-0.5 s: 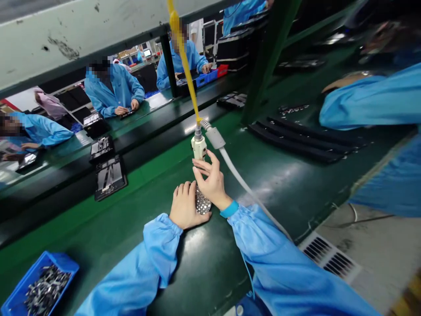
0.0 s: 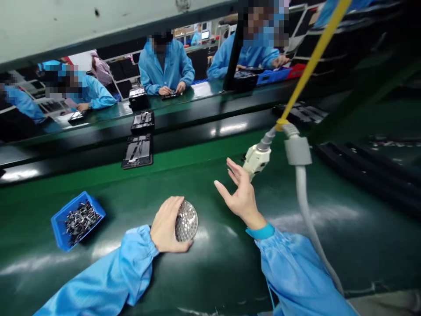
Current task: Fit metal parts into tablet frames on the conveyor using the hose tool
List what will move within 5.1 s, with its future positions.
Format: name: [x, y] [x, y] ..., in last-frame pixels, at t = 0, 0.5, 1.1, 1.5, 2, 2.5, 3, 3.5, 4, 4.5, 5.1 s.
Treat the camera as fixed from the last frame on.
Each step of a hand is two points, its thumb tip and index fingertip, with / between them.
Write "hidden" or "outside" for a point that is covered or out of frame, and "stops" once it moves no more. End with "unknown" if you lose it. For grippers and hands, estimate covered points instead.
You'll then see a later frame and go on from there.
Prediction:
round perforated metal screw tray: [183, 221] [190, 214] [182, 214] [183, 211] [188, 209] [190, 208] [189, 208] [188, 208] [184, 209] [183, 224] [181, 216]
left hand: [189, 239]/[185, 198] [196, 235]/[196, 196] [190, 195]/[197, 180] [191, 195]/[199, 182] [195, 205]/[203, 189] [197, 206]/[204, 191] [194, 203]/[203, 190] [191, 201]/[203, 190] [191, 202]/[199, 187] [190, 206]/[193, 192] [202, 212]/[196, 195]

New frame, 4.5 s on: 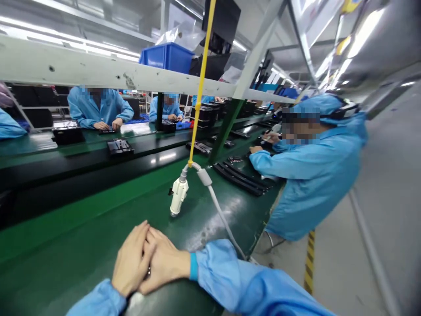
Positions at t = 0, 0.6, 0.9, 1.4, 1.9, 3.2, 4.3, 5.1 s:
round perforated metal screw tray: [147, 266] [148, 255] [154, 264] [155, 259] [155, 269] [150, 249] [149, 247] [150, 250]
left hand: [151, 240]/[150, 224] [163, 241]/[154, 226] [166, 244]/[156, 229] [162, 246]/[154, 227] [150, 253]/[153, 234] [167, 279]/[160, 237] [156, 265]/[156, 245] [154, 241]/[154, 241]
right hand: [135, 290]/[131, 235] [144, 275]/[133, 241] [146, 286]/[138, 249] [155, 293]/[150, 241] [154, 301]/[144, 244] [161, 274]/[156, 222] [160, 274]/[157, 222] [160, 270]/[156, 222]

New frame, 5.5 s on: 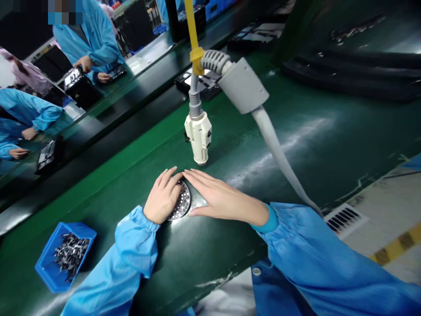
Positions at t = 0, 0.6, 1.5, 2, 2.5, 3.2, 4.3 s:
left hand: [181, 188]/[180, 189] [181, 203]/[186, 195] [175, 209]/[165, 180] [175, 204]/[166, 176] [162, 188]/[165, 178] [162, 188]/[166, 179] [173, 198]/[165, 178]
right hand: [188, 214]/[180, 175] [189, 212]/[181, 173] [195, 215]/[184, 176] [193, 213]/[182, 182] [182, 238]/[171, 217] [189, 233]/[179, 215] [185, 225]/[163, 178]

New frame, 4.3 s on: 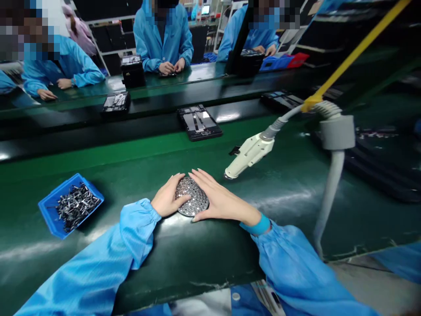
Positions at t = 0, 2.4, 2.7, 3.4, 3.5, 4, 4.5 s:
cream electric screwdriver with hose: [250, 154] [250, 154] [269, 144] [275, 171] [276, 170] [277, 170] [289, 183]
round perforated metal screw tray: [191, 196] [247, 209] stops
black tablet frame with silver panels: [199, 122] [161, 140] [165, 205] [173, 209] [173, 210] [175, 212] [184, 208]
left hand: [187, 195]/[185, 175] [144, 141]/[137, 133] [143, 207]/[135, 194] [156, 208]/[139, 194] [157, 210]/[140, 195] [158, 215]/[143, 197] unknown
right hand: [192, 222]/[187, 173] [224, 186]/[247, 160] [238, 147]/[234, 143] [237, 168]/[240, 175] [236, 168]/[239, 173] [235, 169]/[240, 178] [243, 178]/[245, 182]

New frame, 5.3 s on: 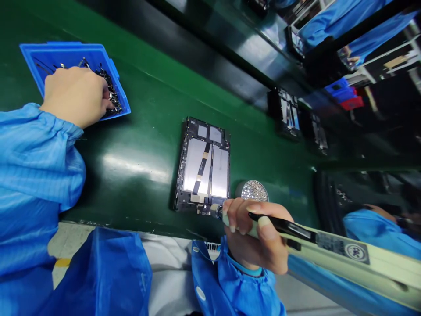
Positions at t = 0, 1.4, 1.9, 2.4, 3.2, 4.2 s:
cream electric screwdriver with hose: [329, 250] [356, 209] [344, 205] [354, 205] [395, 164] [236, 69]
small metal part: hidden hidden [180, 129] [178, 108] [185, 120] [184, 117]
right hand: [260, 223]/[251, 213] [317, 182]/[302, 182] [305, 178]/[292, 184] [383, 186]/[340, 186] [340, 131]/[299, 140] [205, 49]/[203, 80]

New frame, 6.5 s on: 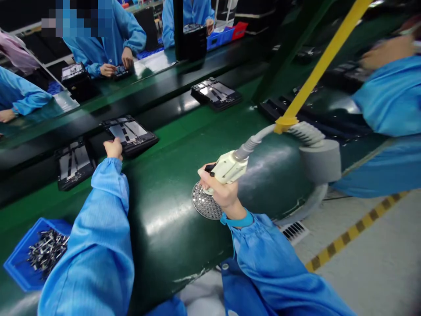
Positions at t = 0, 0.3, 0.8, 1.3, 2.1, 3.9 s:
cream electric screwdriver with hose: [227, 169] [227, 171] [232, 172] [162, 252] [157, 254] [189, 192]
black tablet frame with silver panels: hidden [130, 162] [153, 212] stops
small metal part: hidden hidden hidden hidden [144, 218] [121, 190]
right hand: [197, 171]/[204, 173] [196, 171]/[203, 174] [201, 174]/[205, 174] [143, 252]/[146, 243] [142, 252]/[146, 245] [174, 181]/[176, 178]

